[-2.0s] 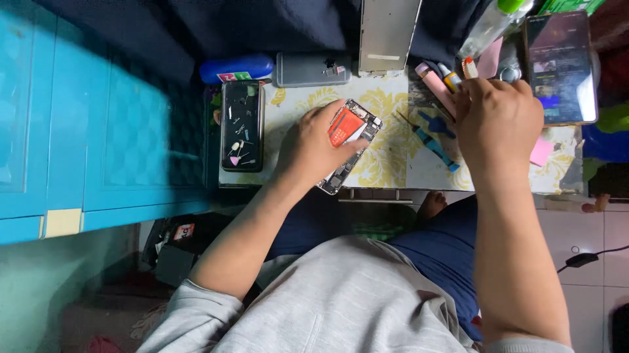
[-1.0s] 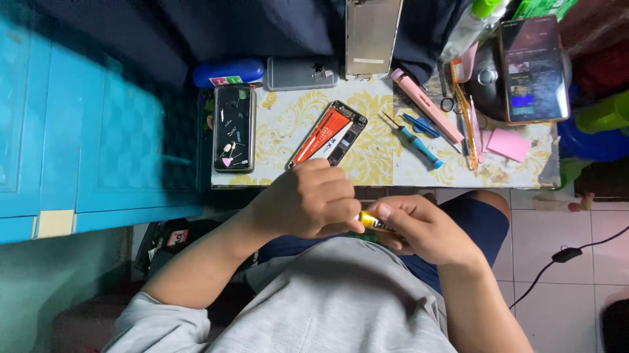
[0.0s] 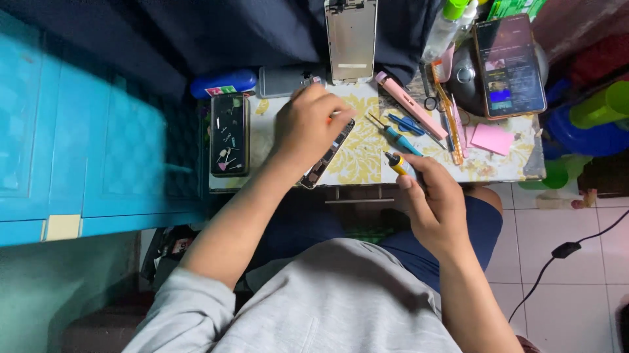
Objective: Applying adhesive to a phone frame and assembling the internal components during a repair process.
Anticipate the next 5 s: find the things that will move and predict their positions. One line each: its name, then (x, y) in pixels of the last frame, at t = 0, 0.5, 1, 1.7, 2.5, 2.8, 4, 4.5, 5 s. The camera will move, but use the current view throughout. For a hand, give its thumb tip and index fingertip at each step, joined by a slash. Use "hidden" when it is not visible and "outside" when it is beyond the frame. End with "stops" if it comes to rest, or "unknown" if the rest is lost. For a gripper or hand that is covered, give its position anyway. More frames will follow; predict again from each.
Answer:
yellow glue tube: (405, 173) (398, 175) (384, 184) (384, 175) (383, 179) (383, 182) (373, 190) (364, 187) (367, 194)
left hand: (353, 110)/(344, 113) (385, 152)/(384, 139) (355, 153)/(360, 155) (365, 143)/(369, 139) (357, 147)/(358, 144) (351, 147)/(357, 147) (346, 162)/(348, 160) (336, 163)/(340, 158) (334, 165)/(341, 163)
right hand: (410, 176)/(401, 157) (399, 178)/(392, 158) (375, 185)/(388, 168) (381, 183)/(387, 164) (374, 179)/(386, 164) (373, 180)/(387, 164) (366, 192)/(374, 172) (365, 198)/(368, 175) (362, 198)/(368, 176)

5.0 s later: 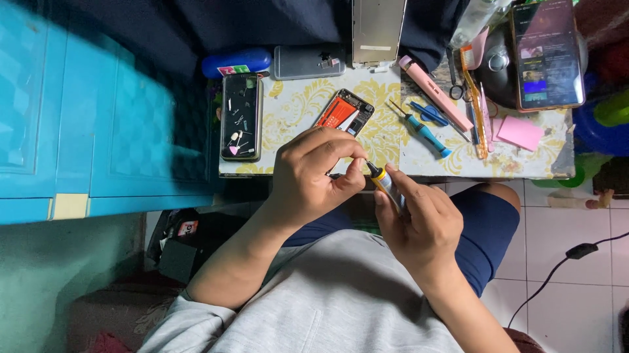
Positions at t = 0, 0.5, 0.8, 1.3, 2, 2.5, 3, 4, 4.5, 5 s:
opened phone with orange battery: (341, 116) (341, 116) (341, 116) (341, 116) (341, 116) (341, 116) (341, 116) (341, 116) (336, 119) (372, 123)
yellow glue tube: (387, 187) (356, 171) (340, 170) (344, 174) (353, 169) (351, 173) (349, 175) (345, 177) (386, 135) (390, 120)
left hand: (356, 156)/(364, 154) (360, 165)/(374, 152) (350, 174)/(362, 144) (352, 180)/(357, 153) (353, 174)/(368, 148) (361, 177)/(370, 152) (359, 174)/(368, 153) (345, 154)/(352, 146) (338, 164)/(329, 132) (375, 171)/(372, 157)
right hand: (381, 192)/(389, 169) (354, 194)/(367, 165) (372, 161)/(376, 144) (370, 156)/(367, 154) (377, 152)/(372, 157) (387, 156)/(386, 161) (383, 165)/(383, 164) (351, 184)/(347, 169) (386, 139)/(390, 124) (387, 124)/(392, 108)

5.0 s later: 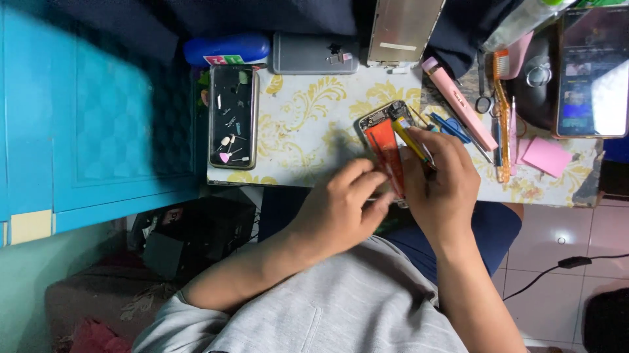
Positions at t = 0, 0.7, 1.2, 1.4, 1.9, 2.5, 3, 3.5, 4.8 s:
opened phone with orange battery: (392, 147) (419, 142) (418, 140) (415, 141) (411, 140) stops
yellow glue tube: (413, 143) (396, 159) (397, 149) (399, 148) (397, 144) (393, 140) stops
left hand: (390, 199)/(387, 181) (381, 120)/(379, 117) stops
right hand: (408, 146)/(416, 130) (392, 164)/(404, 153) (399, 161)/(403, 142) (402, 160)/(406, 140) (404, 157)/(405, 139) (404, 150)/(403, 138) (411, 152)/(405, 134) stops

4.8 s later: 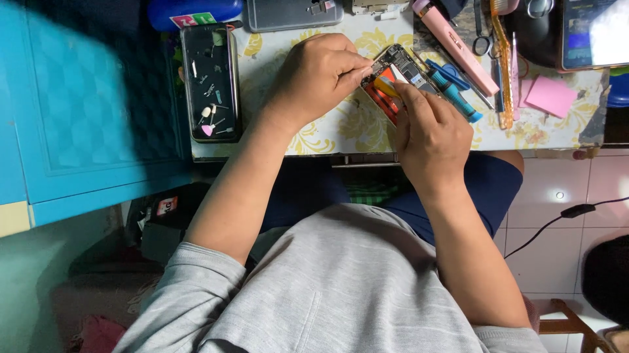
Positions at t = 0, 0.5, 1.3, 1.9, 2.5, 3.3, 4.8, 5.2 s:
opened phone with orange battery: (405, 86) (403, 87) (407, 99) (412, 100) stops
yellow glue tube: (387, 88) (385, 91) (438, 88) (406, 100) (367, 136) (349, 146) (315, 182) (360, 198)
small white glue cap: (387, 17) (387, 17) (387, 17) (387, 17) (387, 17) (387, 17) hidden (419, 144)
left hand: (369, 67)/(372, 65) (368, 67)/(371, 67) (367, 67)/(368, 65) (414, 127)/(403, 73) (375, 138)/(388, 112) (363, 151)/(360, 118) (314, 185)/(336, 145) (354, 204)/(383, 166)
right hand: (409, 106)/(399, 83) (409, 110)/(396, 85) (457, 91)/(444, 84) (417, 127)/(409, 99) (377, 150)/(379, 121) (374, 137)/(376, 120) (382, 32)/(378, 23) (431, 146)/(438, 128)

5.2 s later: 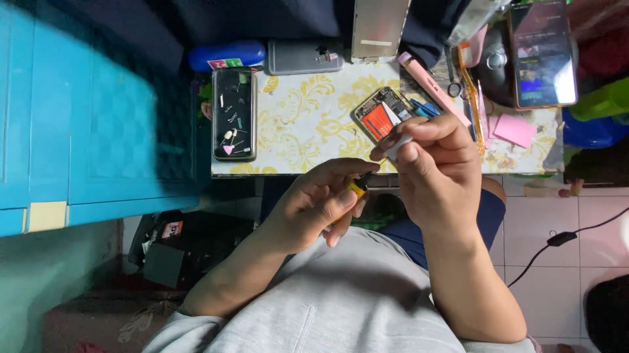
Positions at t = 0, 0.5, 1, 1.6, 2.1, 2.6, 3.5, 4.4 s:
yellow glue tube: (355, 192) (359, 197) (359, 195) (348, 192) (371, 200) (373, 201) (443, 99) (449, 78)
small white glue cap: (398, 147) (400, 158) (400, 156) (377, 181) hidden hidden (423, 77) (465, 103)
left hand: (350, 195)/(373, 169) (355, 204)/(379, 173) (355, 201)/(379, 173) (361, 201)/(362, 165) (374, 198)/(404, 169) (381, 209)/(402, 182) (376, 145)/(354, 98) (364, 133)/(350, 112)
right hand: (408, 149)/(412, 137) (407, 162)/(414, 147) (401, 158)/(411, 147) (372, 186)/(379, 175) (387, 191)/(385, 201) (383, 204)/(390, 199) (466, 117)/(466, 135) (435, 129)/(444, 125)

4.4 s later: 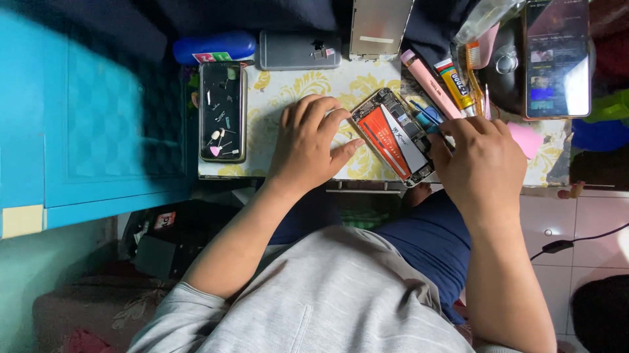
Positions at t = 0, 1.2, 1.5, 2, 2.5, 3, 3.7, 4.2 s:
opened phone with orange battery: (395, 137) (384, 129) (385, 129) (384, 129) (384, 127) stops
teal screwdriver: (428, 120) (406, 118) (406, 118) (404, 121) (401, 124) (398, 123) (400, 119) (399, 125)
right hand: (436, 136)/(445, 132) (415, 126)/(415, 117) (415, 126)/(415, 119) (414, 125)/(414, 118) (409, 131)/(411, 125) (398, 125)/(400, 119) (406, 124)/(409, 119) (402, 129)/(405, 125)

